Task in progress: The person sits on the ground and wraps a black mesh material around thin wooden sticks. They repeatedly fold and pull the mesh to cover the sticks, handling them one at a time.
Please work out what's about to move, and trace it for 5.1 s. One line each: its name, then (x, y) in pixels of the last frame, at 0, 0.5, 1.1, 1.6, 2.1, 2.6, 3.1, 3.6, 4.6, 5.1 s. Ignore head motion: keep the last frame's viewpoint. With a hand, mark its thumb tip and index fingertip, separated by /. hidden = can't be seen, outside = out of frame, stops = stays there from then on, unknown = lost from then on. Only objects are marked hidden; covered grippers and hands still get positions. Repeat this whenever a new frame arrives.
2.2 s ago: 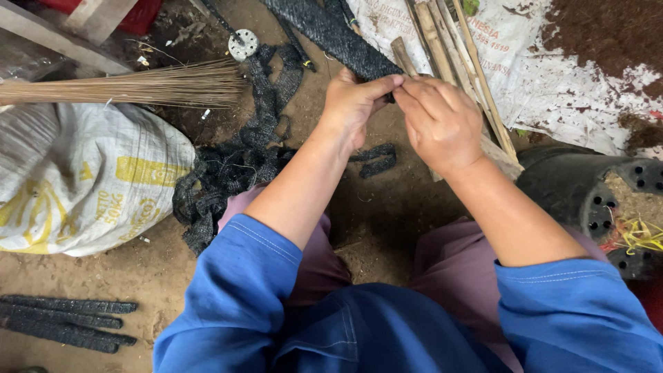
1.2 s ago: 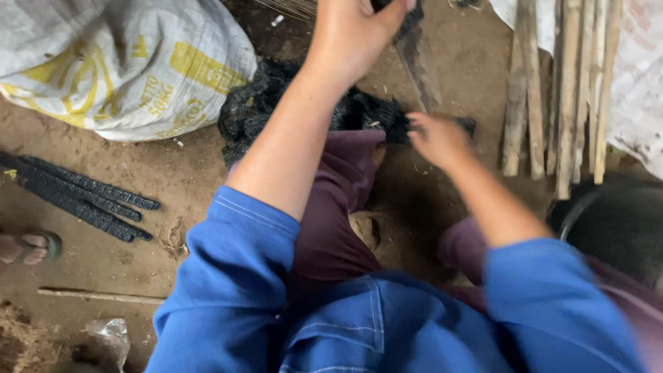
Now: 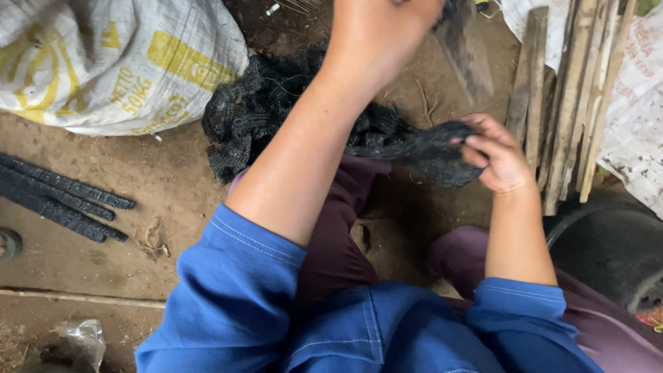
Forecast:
flat wooden stick wrapped in black mesh: (448, 12) outside outside outside outside outside outside outside outside outside
long black mesh strip: hidden hidden hidden (336, 75) (481, 41) (510, 10) (658, 74) (520, 66) outside outside
crumpled black mesh strip: (440, 153) (435, 145) (429, 134) stops

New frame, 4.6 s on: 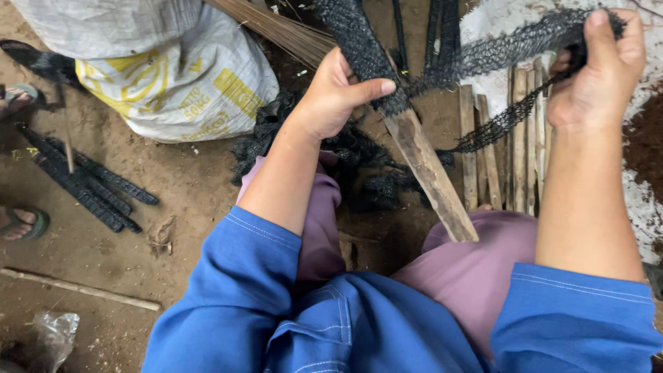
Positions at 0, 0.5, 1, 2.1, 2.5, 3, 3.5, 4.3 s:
flat wooden stick wrapped in black mesh: (368, 60) (334, 46) (315, 44) (344, 50) (323, 47) (318, 53) (339, 58) (355, 63)
long black mesh strip: (508, 50) (400, 20) (375, 17) (394, 40) (426, 70) (380, 42) (391, 40) (409, 55)
left hand: (388, 89)/(382, 57) (367, 79)/(355, 50) (358, 78)/(356, 53) (375, 94)/(376, 33) (356, 81)/(358, 19) (354, 92)/(361, 29) (364, 99)/(374, 49) (374, 114)/(394, 70)
right hand: (595, 21)/(601, 26) (415, 22)/outside (395, 22)/outside (394, 45)/(398, 46) outside (389, 22)/(393, 11) (391, 36)/(397, 39) (417, 21)/(415, 10)

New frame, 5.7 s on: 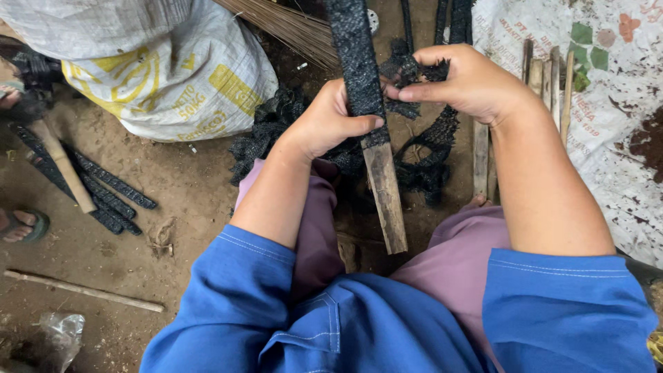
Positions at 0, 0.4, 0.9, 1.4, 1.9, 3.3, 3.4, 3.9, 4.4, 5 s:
flat wooden stick wrapped in black mesh: (360, 78) (356, 74) (354, 66) (356, 59) (335, 51) (236, 8) (220, 3) (234, 11) (281, 10) (350, 31)
long black mesh strip: (420, 75) (423, 97) (432, 91) (426, 103) (395, 113) (395, 118) (380, 122) (360, 84) (398, 79) (408, 83)
left hand: (379, 123)/(393, 92) (380, 119)/(393, 80) (387, 105)/(388, 78) (393, 98)/(390, 77) (381, 82)/(372, 68) (321, 47)/(302, 32) (320, 44)/(303, 31) (331, 20)/(311, 6) (379, 25)/(366, 11) (404, 45)/(394, 31)
right hand: (405, 101)/(398, 81) (421, 101)/(420, 91) (405, 98)/(409, 95) (411, 108)/(411, 98) (399, 108)/(396, 99) (423, 160)/(421, 157) (410, 169)/(406, 164) (431, 131)/(453, 95) (410, 83)/(405, 68) (400, 102)/(397, 103)

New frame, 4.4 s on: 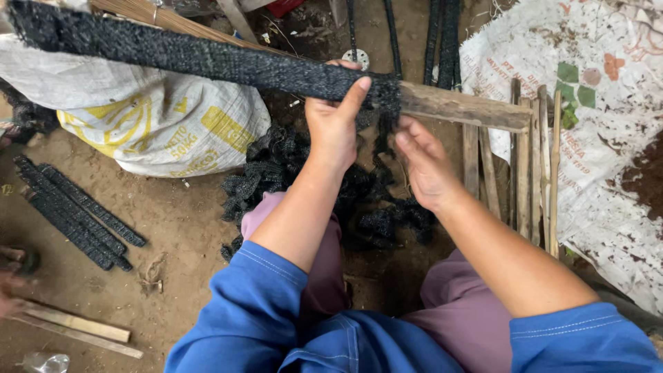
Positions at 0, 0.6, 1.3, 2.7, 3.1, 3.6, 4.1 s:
flat wooden stick wrapped in black mesh: (269, 73) (337, 87) (382, 123) (373, 122) (364, 121) (355, 119) (362, 115)
long black mesh strip: (385, 130) (396, 132) (406, 151) (411, 168) (406, 173) (429, 163) (460, 155)
left hand: (365, 83)/(352, 71) (390, 100)/(380, 87) (395, 134)/(399, 118) (394, 139)/(384, 114) (382, 141)/(374, 112) (374, 142)/(368, 115) (378, 152)/(376, 119)
right hand: (398, 133)/(393, 116) (389, 148)/(386, 149) (413, 159)/(419, 157) (425, 169)/(419, 160) (419, 183)/(427, 182) (438, 172)/(455, 154) (525, 164)/(532, 149)

